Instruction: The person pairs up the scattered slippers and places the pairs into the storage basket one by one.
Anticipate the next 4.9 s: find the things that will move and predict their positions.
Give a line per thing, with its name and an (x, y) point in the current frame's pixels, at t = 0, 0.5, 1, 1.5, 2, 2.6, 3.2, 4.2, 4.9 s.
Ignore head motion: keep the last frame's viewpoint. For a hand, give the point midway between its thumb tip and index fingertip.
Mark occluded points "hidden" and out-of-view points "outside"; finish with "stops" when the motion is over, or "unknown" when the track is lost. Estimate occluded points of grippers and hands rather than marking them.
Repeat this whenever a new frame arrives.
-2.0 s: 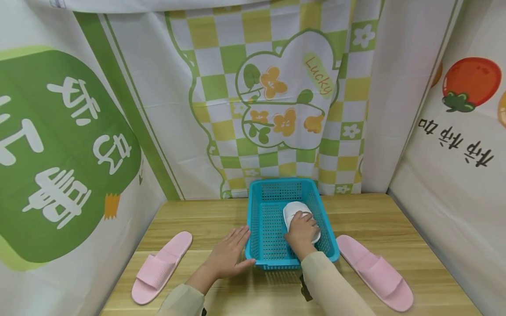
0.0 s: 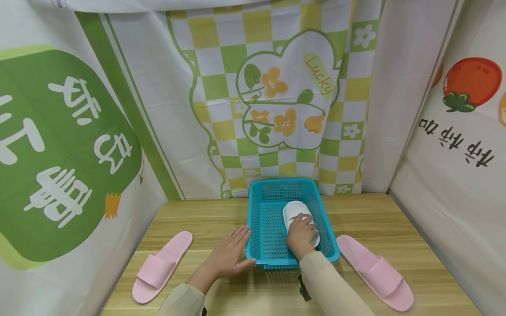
right hand: (286, 223) (286, 224) (286, 221) (286, 215) (286, 210) (285, 203) (287, 204) (305, 219) (330, 224)

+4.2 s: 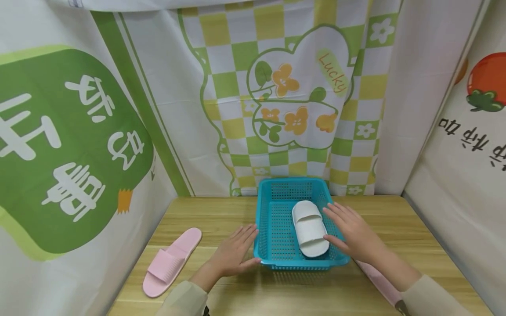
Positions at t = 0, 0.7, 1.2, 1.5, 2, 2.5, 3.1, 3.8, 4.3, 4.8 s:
left hand: (252, 242) (241, 239) (224, 239) (210, 241) (193, 244) (181, 247) (171, 253) (170, 256) stops
right hand: (315, 221) (341, 226) (360, 236) (370, 243) (378, 249) (382, 258) (375, 268) (371, 277) (375, 276) (376, 276)

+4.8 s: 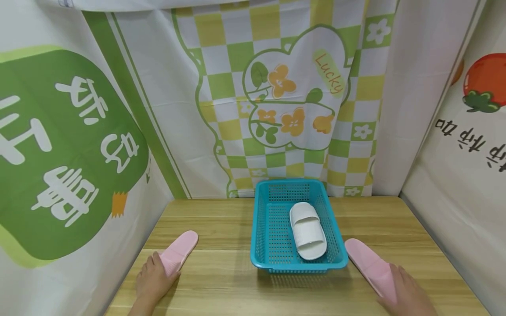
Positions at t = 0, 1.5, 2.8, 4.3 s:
pink slipper: (168, 264) (170, 256) (183, 238) (211, 227)
pink slipper: (386, 278) (392, 262) (400, 239) (383, 223)
left hand: (162, 261) (163, 255) (173, 238) (197, 229)
right hand: (374, 278) (385, 265) (396, 245) (385, 231)

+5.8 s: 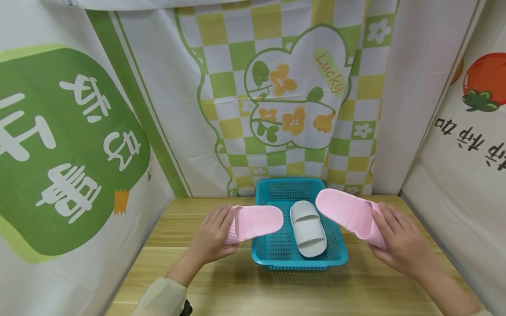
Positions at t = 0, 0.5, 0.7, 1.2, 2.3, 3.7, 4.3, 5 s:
pink slipper: (248, 224) (256, 224) (259, 225) (263, 226) (268, 226) (272, 227) (273, 228) (275, 231)
pink slipper: (357, 216) (348, 216) (344, 217) (340, 218) (326, 223) (310, 226) (305, 230) (301, 232)
left hand: (231, 224) (238, 225) (240, 225) (245, 225) (250, 226) (259, 227) (262, 228) (267, 231)
right hand: (361, 226) (352, 226) (348, 226) (344, 227) (332, 231) (319, 235) (312, 237) (305, 239)

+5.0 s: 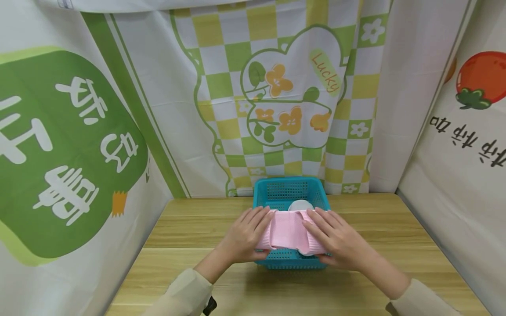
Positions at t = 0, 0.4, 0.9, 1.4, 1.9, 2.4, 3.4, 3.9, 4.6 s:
pink slipper: (299, 231) (297, 232) (296, 233) (295, 234) (292, 234) (291, 234) (290, 235) (290, 236) (291, 240)
right hand: (303, 237) (302, 238) (299, 239) (298, 240) (295, 239) (292, 239) (290, 240) (288, 241) (292, 251)

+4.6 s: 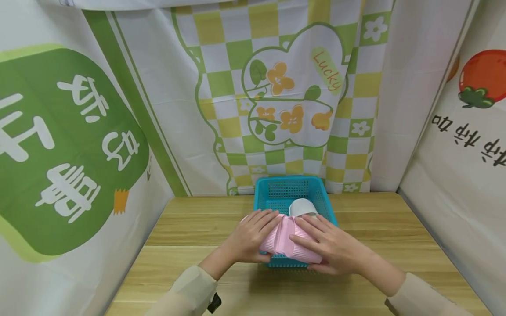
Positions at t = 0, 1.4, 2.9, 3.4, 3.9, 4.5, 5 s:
pink slipper: (277, 234) (277, 233) (282, 216) (285, 208) (285, 205) (284, 199) (283, 192)
pink slipper: (292, 239) (292, 238) (295, 223) (297, 217) (297, 213) (296, 209) (293, 203)
left hand: (270, 234) (271, 233) (257, 229) (255, 233) (254, 237) stops
right hand: (292, 250) (291, 248) (296, 233) (296, 226) (296, 222) (293, 218) (288, 211)

